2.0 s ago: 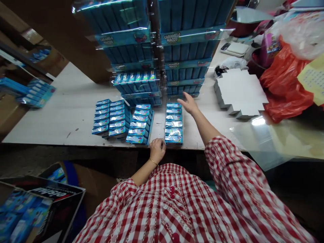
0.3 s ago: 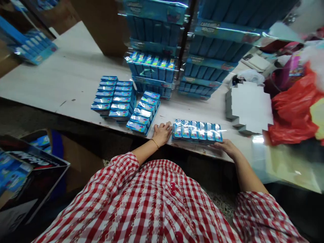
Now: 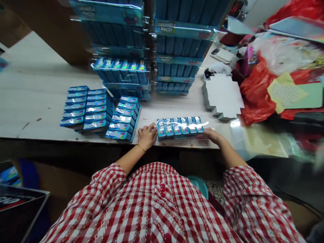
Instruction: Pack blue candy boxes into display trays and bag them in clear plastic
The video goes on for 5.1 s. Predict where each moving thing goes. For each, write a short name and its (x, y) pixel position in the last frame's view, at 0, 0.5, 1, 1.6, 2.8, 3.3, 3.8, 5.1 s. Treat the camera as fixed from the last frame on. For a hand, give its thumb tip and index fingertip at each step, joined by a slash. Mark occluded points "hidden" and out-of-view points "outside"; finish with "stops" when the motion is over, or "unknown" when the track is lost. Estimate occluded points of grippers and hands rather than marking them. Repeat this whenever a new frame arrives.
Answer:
bagged tray of blue candy boxes: (180, 128) (182, 127) (184, 130) (188, 129) (190, 125) (181, 126) (180, 127) (164, 101)
left hand: (156, 135)/(158, 131) (155, 129)/(156, 124) (156, 130)/(159, 129) (163, 135)/(164, 135) (169, 134)/(171, 140) (159, 113)/(158, 115) (158, 125)/(156, 126) (122, 72)/(120, 77)
right hand: (198, 134)/(198, 136) (204, 128)/(206, 129) (151, 157)/(148, 148) (164, 156)/(165, 145) (210, 126)/(213, 121) (210, 131)/(211, 129) (195, 139)/(195, 138) (193, 81)/(198, 87)

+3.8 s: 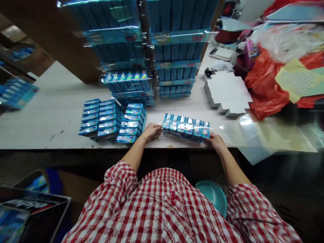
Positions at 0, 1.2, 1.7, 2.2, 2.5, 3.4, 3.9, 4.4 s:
bagged tray of blue candy boxes: (186, 128) (165, 102) (119, 64) stops
tray of blue candy boxes: (132, 124) (132, 124) (132, 124) (132, 124) (131, 120) (133, 126) (161, 131) (165, 135)
clear plastic bag: hidden hidden hidden hidden hidden hidden (237, 132) (181, 126)
left hand: (164, 127)/(162, 129) (126, 81)/(125, 85) (70, 38)/(70, 40) (78, 57)/(80, 57) (117, 115)/(119, 111) (137, 119)/(137, 118) (159, 124)/(155, 121) unknown
right hand: (202, 137)/(201, 137) (189, 80)/(195, 84) unknown

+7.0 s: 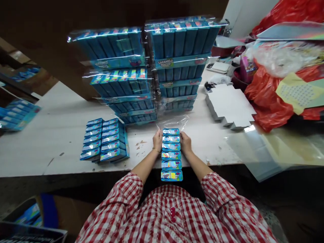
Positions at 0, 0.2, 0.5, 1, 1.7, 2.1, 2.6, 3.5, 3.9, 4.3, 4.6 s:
tray of blue candy boxes: (172, 155) (172, 158) (172, 166) (171, 161) (172, 161) (171, 161) (171, 167) (170, 160) (170, 160) (173, 162) (178, 155)
clear plastic bag: (172, 119) (172, 119) (173, 126) (173, 123) (174, 124) (172, 122) (171, 127) (171, 132) (170, 135) (171, 144) (172, 148)
left hand: (162, 129)/(164, 131) (160, 130)/(163, 135) (162, 136)/(162, 135) (163, 134)/(164, 135) (163, 135)/(164, 138) (161, 143)/(161, 143) (160, 149)/(160, 152) (158, 155)/(157, 156) (158, 155)/(159, 156) (158, 175)/(160, 174) (160, 171)/(157, 172)
right hand: (179, 132)/(178, 135) (181, 133)/(178, 135) (182, 140)/(183, 138) (184, 136)/(182, 138) (184, 141)/(181, 141) (181, 146)/(180, 145) (181, 151)/(181, 154) (182, 157)/(182, 160) (181, 157)/(182, 161) (182, 180)/(179, 177) unknown

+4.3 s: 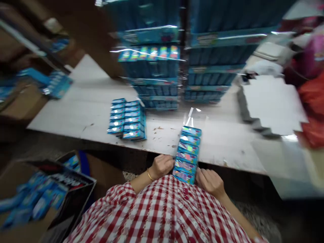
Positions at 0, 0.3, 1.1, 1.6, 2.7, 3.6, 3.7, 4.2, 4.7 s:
tray of blue candy boxes: (188, 155) (194, 148) (187, 134) (187, 132) (186, 132) (180, 135) (177, 133) (143, 28) (148, 29)
clear plastic bag: (190, 138) (193, 140) (187, 130) (187, 131) (186, 130) (180, 133) (177, 129) (142, 12) (148, 25)
left hand: (173, 163)/(175, 163) (174, 159)/(171, 159) (169, 151)/(169, 154) (171, 153)/(169, 155) (169, 149)/(169, 152) (153, 135)/(152, 137) (146, 127)/(145, 129) outside (102, 64)/(102, 64)

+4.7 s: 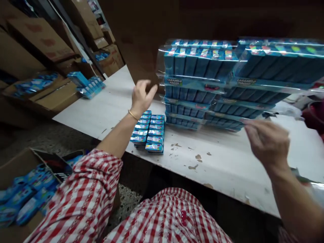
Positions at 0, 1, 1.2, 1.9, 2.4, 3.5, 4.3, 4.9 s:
tray of blue candy boxes: (156, 134) (170, 152) (178, 160) (216, 169) stops
clear plastic bag: hidden hidden hidden (299, 203) (305, 206) (243, 168) (231, 147) (233, 133)
left hand: (156, 85)/(153, 84) (163, 172)/(164, 169) (173, 179)/(173, 175) (202, 175)/(196, 170) (197, 168)/(194, 164) (219, 172)/(218, 164) (213, 142)/(211, 139) (218, 128)/(218, 129)
right hand: (250, 128)/(247, 123) (179, 172)/(177, 163) (190, 186)/(189, 173) (296, 212)/(306, 216) (303, 211)/(307, 216) (236, 177)/(229, 174) (254, 156)/(251, 148) (251, 141)/(250, 145)

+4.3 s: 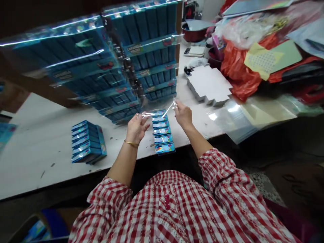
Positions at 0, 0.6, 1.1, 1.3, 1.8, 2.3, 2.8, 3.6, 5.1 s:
tray of blue candy boxes: (163, 132) (163, 132) (165, 136) (165, 137) (163, 149) (163, 144) (163, 144) (164, 146) (157, 125)
clear plastic bag: (159, 108) (157, 97) (159, 101) (159, 103) (157, 109) (156, 108) (156, 107) (158, 109) (155, 124)
left hand: (143, 113)/(143, 111) (144, 99)/(147, 100) (150, 114)/(152, 115) (152, 118)/(153, 118) (150, 128)/(144, 123) (149, 121)/(150, 122) (149, 117)/(150, 119) (149, 129)/(149, 131) (149, 148)/(149, 150)
right hand: (176, 105)/(174, 100) (171, 95)/(173, 98) (166, 110)/(166, 112) (167, 112)/(166, 115) (167, 121)/(170, 119) (169, 117)/(168, 118) (168, 117)/(169, 121) (169, 126)/(171, 130) (159, 154)/(155, 152)

